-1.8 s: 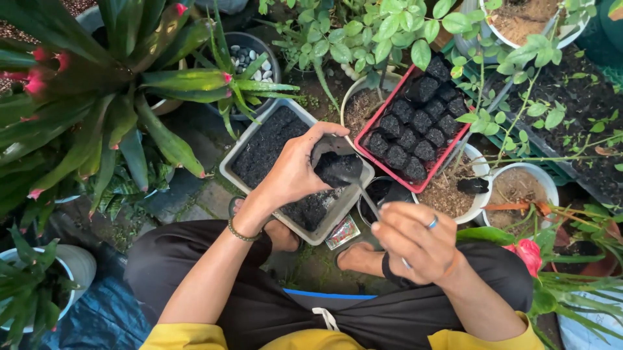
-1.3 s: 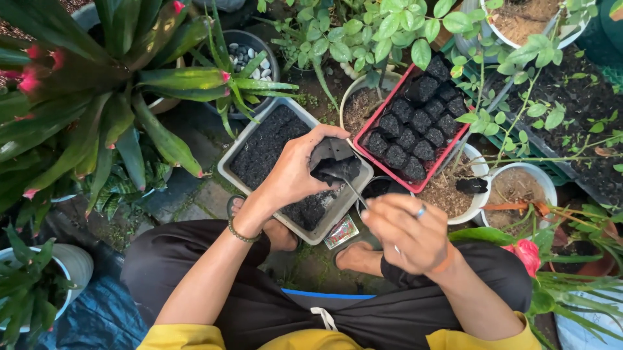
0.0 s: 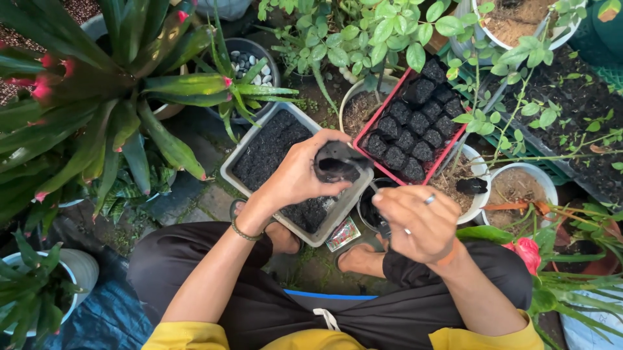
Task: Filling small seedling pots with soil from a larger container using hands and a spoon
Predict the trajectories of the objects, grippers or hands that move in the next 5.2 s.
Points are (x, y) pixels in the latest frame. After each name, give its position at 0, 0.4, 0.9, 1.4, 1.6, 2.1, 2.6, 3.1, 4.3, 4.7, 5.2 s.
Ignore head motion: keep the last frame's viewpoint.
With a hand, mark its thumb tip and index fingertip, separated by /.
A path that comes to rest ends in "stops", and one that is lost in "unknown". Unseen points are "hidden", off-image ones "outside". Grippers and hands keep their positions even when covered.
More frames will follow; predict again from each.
small black plastic seedling bag: (338, 169) (341, 168) (337, 163) (337, 160) (336, 164) (333, 170) (337, 165) (332, 165) (304, 155) (315, 158) (321, 158)
metal spoon: (373, 186) (361, 204) (360, 202) (355, 197) (371, 186) (365, 192) (356, 203) (350, 197) hidden hidden hidden
left hand: (347, 185)/(351, 136) (345, 189)/(347, 138) (345, 181)/(354, 126) (342, 175)/(345, 130) (342, 176)/(345, 130) (345, 185)/(352, 136) (345, 182)/(351, 135) (339, 181)/(347, 131) (320, 169)/(313, 124) (331, 173)/(323, 125) (335, 175)/(327, 127)
right hand: (383, 206)/(371, 201) (378, 235)/(365, 225) (367, 241)/(356, 220) (368, 238)/(354, 220) (379, 222)/(367, 205) (380, 218)/(367, 211) (373, 229)/(359, 225) (365, 221)/(354, 216) (332, 162)/(326, 163) (337, 181)/(332, 176) (318, 193)/(313, 188)

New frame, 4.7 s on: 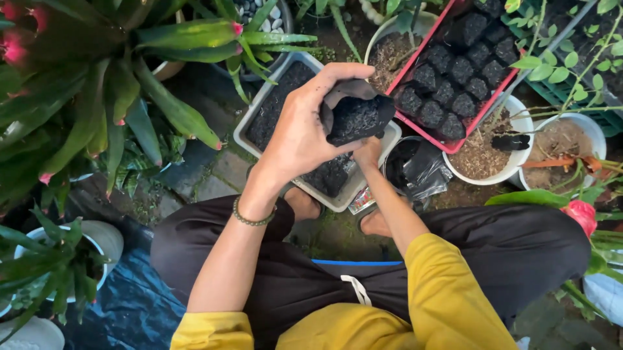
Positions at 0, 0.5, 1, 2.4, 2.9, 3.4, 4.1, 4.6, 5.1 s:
small black plastic seedling bag: (358, 119) (366, 118) (339, 88) (400, 129) (395, 129) (392, 126) (391, 122) (386, 118) (388, 117)
metal spoon: hidden hidden (367, 90) (451, 134) (442, 164) (429, 170) (436, 164) (438, 171) (426, 171)
left hand: (377, 136)/(372, 75) (382, 139)/(377, 78) (362, 105)/(349, 41) (400, 155)/(409, 98) (398, 147)/(408, 84) (395, 151)/(407, 87) (396, 146)/(409, 83) (399, 143)/(388, 85) (409, 143)/(400, 85)
right hand: (357, 139)/(352, 134) (337, 154)/(332, 148) (378, 97)/(369, 100) (477, 143)/(460, 140) (466, 201)/(448, 194) (461, 217)/(433, 201) (462, 200)/(439, 190) (467, 216)/(442, 203) (467, 228)/(435, 197)

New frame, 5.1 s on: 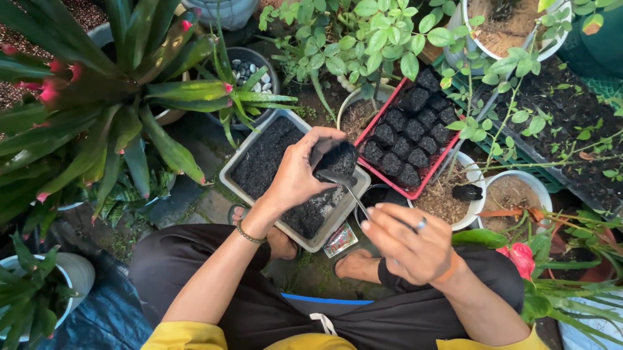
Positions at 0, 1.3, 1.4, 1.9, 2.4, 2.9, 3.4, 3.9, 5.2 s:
small black plastic seedling bag: (336, 161) (339, 173) (337, 170) (341, 165) (341, 173) (337, 172) (310, 161) (312, 164) (308, 140)
metal spoon: (358, 202) (374, 186) (365, 196) (369, 189) (373, 191) (388, 193) (370, 159) hidden (384, 138)
left hand: (353, 182)/(344, 138) (359, 183)/(355, 134) (356, 185)/(354, 138) (341, 180)/(344, 137) (351, 183)/(351, 135) (349, 190)/(349, 139) (323, 179)/(324, 138) (327, 171)/(322, 134) (318, 160)/(311, 115)
right hand: (388, 248)/(367, 224) (393, 224)/(375, 209) (383, 229)/(365, 214) (386, 219)/(373, 210) (388, 219)/(371, 212) (415, 228)/(407, 227) (396, 159)/(385, 158) (327, 176)/(327, 160) (417, 127)/(405, 130)

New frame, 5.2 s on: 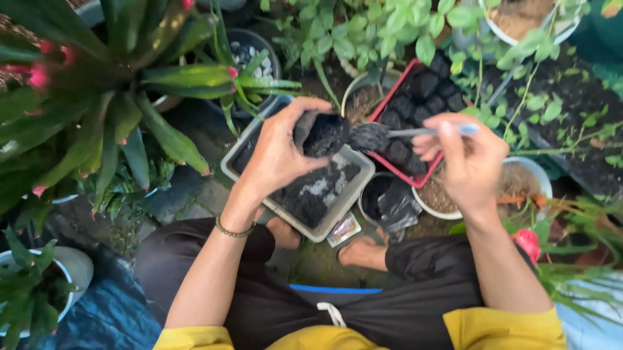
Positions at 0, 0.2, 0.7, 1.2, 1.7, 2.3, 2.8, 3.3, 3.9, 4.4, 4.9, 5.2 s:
small black plastic seedling bag: (325, 135) (337, 141) (355, 163) (347, 161) (348, 166) (346, 159) (346, 156) (351, 150) (346, 162) (350, 162) (349, 160) (353, 155)
metal spoon: (406, 132) (436, 137) (408, 165) (394, 178) (380, 185) (391, 187) (381, 181) (385, 180) (381, 186) (390, 180) (393, 191) (395, 182)
left hand: (335, 156)/(329, 108) (342, 160)/(342, 119) (358, 183)/(365, 140) (357, 177)/(362, 127) (355, 182)/(364, 130) (356, 180)/(363, 130) (356, 176)/(360, 127) (358, 174)/(364, 114) (363, 175)/(351, 125) (359, 178)/(364, 123) (358, 179)/(358, 125) (358, 175)/(365, 123)
right hand: (443, 122)/(428, 124) (482, 127)/(461, 128) (420, 164)/(403, 163) (412, 213)/(402, 204) (404, 218)/(385, 207) (413, 225)/(399, 215) (405, 231)/(385, 208) (402, 205)/(386, 200) (398, 223)/(379, 205) (413, 216)/(397, 205) (419, 224)/(401, 218) (416, 223)/(398, 210)

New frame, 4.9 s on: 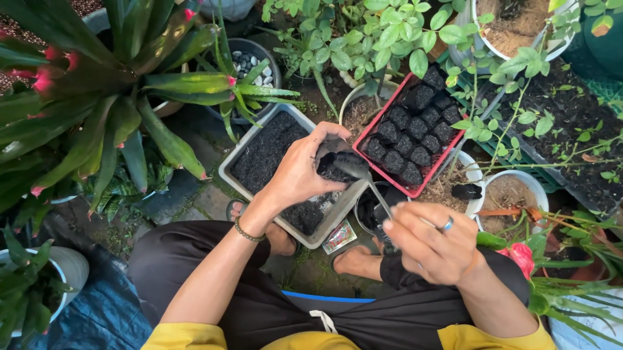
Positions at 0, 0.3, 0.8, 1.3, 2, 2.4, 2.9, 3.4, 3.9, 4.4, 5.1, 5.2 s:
small black plastic seedling bag: (340, 167) (344, 162) (339, 167) (340, 167) (341, 166) (342, 157) (340, 166) (341, 165) (344, 162) (326, 150) (319, 161) (317, 161)
metal spoon: (380, 198) (382, 190) (386, 192) (376, 202) (378, 192) (367, 204) (368, 211) (367, 199) (388, 187) (404, 142) hidden hidden
left hand: (348, 185)/(349, 133) (349, 182)/(355, 132) (353, 180)/(347, 133) (349, 189)/(354, 135) (353, 189)/(349, 138) (352, 184)/(349, 128) (357, 181)/(341, 139) (350, 180)/(355, 133) (347, 183)/(354, 128) (344, 168)/(331, 118) (331, 168)/(316, 141) (325, 165)/(314, 140)
right hand: (404, 231)/(387, 225) (401, 231)/(384, 217) (402, 232)/(386, 218) (399, 238)/(381, 231) (397, 225)/(384, 215) (385, 244)/(367, 231) (384, 263)/(369, 240) (384, 234)/(369, 218) (410, 222)/(395, 214) (443, 141)/(429, 139) (318, 183)/(320, 183) (318, 182)/(320, 184)

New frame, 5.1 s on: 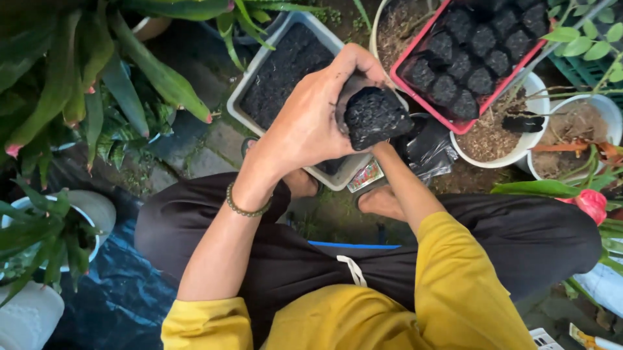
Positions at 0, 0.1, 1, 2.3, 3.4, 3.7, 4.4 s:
small black plastic seedling bag: (377, 117) (374, 115) (367, 86) (407, 110) (408, 112) (405, 108) (409, 117)
metal spoon: hidden hidden (473, 92) (482, 155) (481, 172) (473, 169) (470, 163)
left hand: (393, 125)/(376, 87) (383, 120)/(372, 85) (383, 116)/(380, 39) (409, 141)/(430, 67) (423, 138)/(424, 72) (416, 131)/(427, 66) (429, 145)/(421, 82)
right hand: (351, 123)/(352, 123) (350, 122)/(352, 124) (518, 76)/(498, 71) (502, 200)/(492, 190) (507, 229)/(481, 215) (499, 215)/(478, 207) (487, 216)/(469, 200)

